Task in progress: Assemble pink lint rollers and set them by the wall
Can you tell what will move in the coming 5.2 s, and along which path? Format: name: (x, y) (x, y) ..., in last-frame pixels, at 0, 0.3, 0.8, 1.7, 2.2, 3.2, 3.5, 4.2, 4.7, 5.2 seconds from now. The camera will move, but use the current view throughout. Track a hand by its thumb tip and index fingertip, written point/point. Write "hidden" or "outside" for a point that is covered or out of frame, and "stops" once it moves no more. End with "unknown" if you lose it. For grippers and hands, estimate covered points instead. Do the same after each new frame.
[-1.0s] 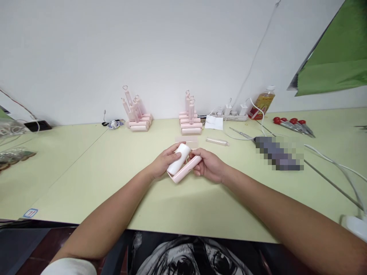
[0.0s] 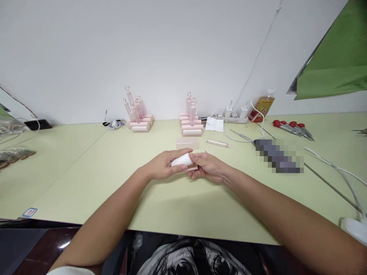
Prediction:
white adhesive roll: (182, 160) (181, 160) (180, 161) (182, 165) (184, 163) (171, 150) (175, 154) hidden hidden (180, 152)
pink lint roller head frame: (185, 170) (185, 169) (185, 171) (187, 171) (189, 169) (175, 158) (177, 162) hidden hidden hidden
translucent pink handle tube: (217, 143) (217, 143) (217, 143) (217, 143) (217, 143) (215, 142) (214, 142) (181, 151) (182, 154) (186, 162)
pink heart-loop handle cap: hidden hidden (209, 154) (209, 154) (209, 154) (209, 154) (209, 154) (205, 154) (203, 153) (201, 158)
left hand: (187, 168)/(193, 151) (185, 168)/(192, 151) (183, 169)/(191, 153) (187, 172)/(194, 161) (190, 171)/(194, 161) (176, 149)/(175, 146) (177, 158)/(175, 149) (184, 154)/(184, 155) (187, 159)/(187, 155) (191, 167)/(189, 164)
right hand: (187, 155)/(183, 164) (186, 154)/(182, 165) (185, 155)/(184, 166) (184, 160)/(187, 164) (188, 153)/(183, 165) (207, 143)/(204, 144) (217, 146)/(216, 141) (187, 160)/(185, 158) (200, 152)/(204, 156) (196, 159)/(201, 160)

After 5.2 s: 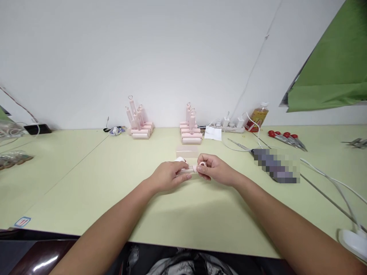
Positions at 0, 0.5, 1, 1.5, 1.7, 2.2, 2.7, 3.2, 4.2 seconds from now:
white adhesive roll: (180, 160) (180, 160) (180, 160) (180, 160) (180, 160) hidden hidden hidden (171, 153)
pink lint roller head frame: hidden hidden hidden hidden hidden (177, 173) hidden hidden (176, 158)
translucent pink handle tube: (186, 170) (187, 171) (187, 169) (187, 172) (186, 171) (186, 160) (188, 165) (187, 164) (191, 167)
left hand: (190, 175)/(188, 171) (190, 177)/(188, 171) (190, 174)/(187, 169) (189, 177)/(188, 170) (187, 175)/(185, 169) (182, 164)/(180, 158) (190, 171)/(184, 163) (188, 167)/(182, 164) (175, 156)/(175, 154)
right hand: (195, 166)/(201, 168) (196, 169)/(206, 180) (196, 165)/(204, 179) (195, 171)/(206, 180) (193, 170)/(203, 181) (197, 162)/(193, 165) (189, 178)/(190, 179) (187, 175)/(189, 175) (188, 172)/(187, 170)

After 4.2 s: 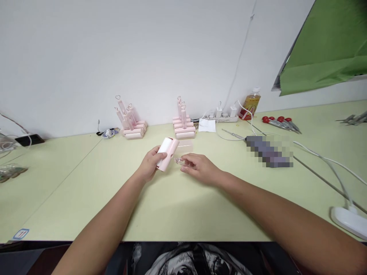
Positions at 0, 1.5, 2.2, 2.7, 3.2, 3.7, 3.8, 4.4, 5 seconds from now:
white adhesive roll: (164, 150) (171, 154) (172, 159) stops
pink lint roller head frame: (169, 155) (177, 160) stops
translucent pink handle tube: (182, 162) (185, 165) (192, 177) (191, 176) (192, 177) (192, 175) stops
translucent roller cover: (183, 147) (183, 147) (182, 145) (168, 149) (172, 153) stops
left hand: (167, 153)/(168, 150) (176, 161)/(174, 152) (180, 150)/(182, 140) (163, 149)/(165, 152) (168, 155)/(171, 150) (166, 153)/(170, 152) (167, 153)/(170, 154) (166, 153)/(163, 161) (166, 153)/(168, 159)
right hand: (182, 167)/(181, 166) (183, 168)/(190, 173) (183, 174)/(195, 175) stops

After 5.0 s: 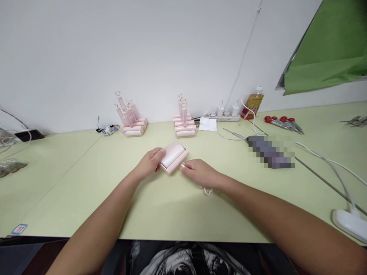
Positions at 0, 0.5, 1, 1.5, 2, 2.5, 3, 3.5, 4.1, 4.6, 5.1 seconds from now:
pink lint roller head frame: (177, 161) (178, 158) (178, 160) (179, 159) (176, 154) (163, 131) (163, 119) stops
translucent pink handle tube: (191, 173) (188, 168) (187, 167) (188, 166) (182, 160) (160, 120) (161, 110) stops
pink heart-loop handle cap: (208, 189) (205, 188) (206, 190) (198, 179) (190, 169) (157, 110) (159, 100) stops
translucent roller cover: (171, 151) (170, 147) (169, 150) (173, 155) (174, 149) (164, 133) (164, 122) stops
pink lint roller frame with handle: (123, 106) (123, 106) (123, 106) (123, 106) (123, 106) (123, 106) (123, 106) (123, 106) (123, 106) (121, 107) (106, 99)
left hand: (166, 152)/(168, 158) (164, 149)/(168, 151) (166, 158)/(170, 158) (170, 163)/(176, 154) (170, 160)/(171, 147) (159, 136)/(156, 130) (162, 124)/(160, 119) (163, 124)/(155, 115) (126, 94)/(120, 90) (118, 100)/(117, 97) (101, 88)/(100, 85)
right hand: (182, 168)/(192, 174) (181, 166)/(192, 172) (181, 169)/(192, 173) (182, 170)/(192, 173) (183, 155)/(185, 169) (180, 165)/(184, 173) (180, 169)/(182, 174) stops

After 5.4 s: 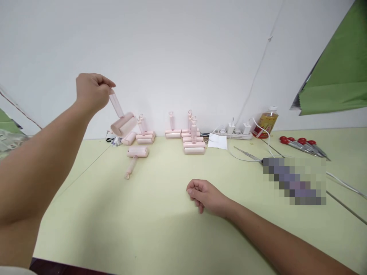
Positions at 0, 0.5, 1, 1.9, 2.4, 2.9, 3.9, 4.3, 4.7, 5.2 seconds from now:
white adhesive roll: hidden hidden (178, 170) (203, 180) hidden hidden hidden hidden hidden hidden
pink lint roller frame with handle: (118, 108) (176, 170) (160, 166) (181, 190) (189, 192) (189, 193) (197, 227) (199, 226) (204, 231) (204, 231)
translucent roller cover: (127, 128) (202, 181) (206, 170) (212, 170) stops
white adhesive roll: hidden hidden (178, 170) (203, 181) (196, 182) (195, 182) (193, 190) (194, 178) (197, 182) (198, 185)
left hand: (107, 90)/(112, 88) (166, 162)/(160, 156) (167, 164)/(168, 166) (187, 192)/(189, 184) (190, 191)/(184, 198) (189, 191)/(188, 196) (185, 190)/(178, 187) (185, 187)/(180, 184) (184, 183)/(185, 171) (185, 187)/(188, 179)
right hand: (187, 190)/(189, 194) (195, 176)/(189, 173) (202, 171)/(202, 161) (194, 179)/(192, 175) (189, 186)/(189, 177) (189, 186)/(188, 175) (190, 195)/(187, 191) (192, 183)/(189, 178) (195, 189)/(190, 174) (196, 191)/(190, 179)

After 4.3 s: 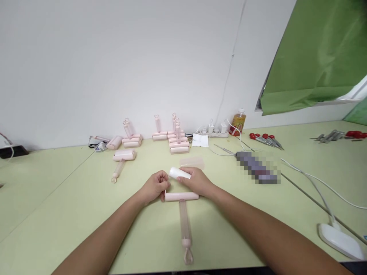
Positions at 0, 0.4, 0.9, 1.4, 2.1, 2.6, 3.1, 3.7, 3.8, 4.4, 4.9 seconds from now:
white adhesive roll: (180, 174) (182, 177) (183, 180) (181, 178) (183, 172) (178, 172) (176, 173) (169, 165) stops
round pink end cap: hidden hidden hidden (169, 179) (172, 181) (172, 181) (172, 181) (172, 181) (172, 181) (178, 185) (182, 188)
round pink end cap: hidden hidden hidden hidden hidden hidden (187, 178) (180, 181) (178, 186) stops
left hand: (172, 183)/(167, 181) (170, 179)/(171, 169) (172, 183)/(175, 176) (169, 180)/(171, 176) (170, 178)/(171, 179) (169, 173)/(169, 175) (167, 171)/(166, 175) (162, 166)/(160, 170) stops
right hand: (178, 179)/(176, 175) (181, 184)/(177, 172) (182, 185)/(176, 176) (183, 176)/(180, 171) (186, 166)/(184, 167) (189, 173)/(178, 167) (185, 176)/(177, 169) (186, 178)/(182, 178) (187, 177)/(182, 178) (181, 189)/(174, 192) (189, 185)/(185, 190)

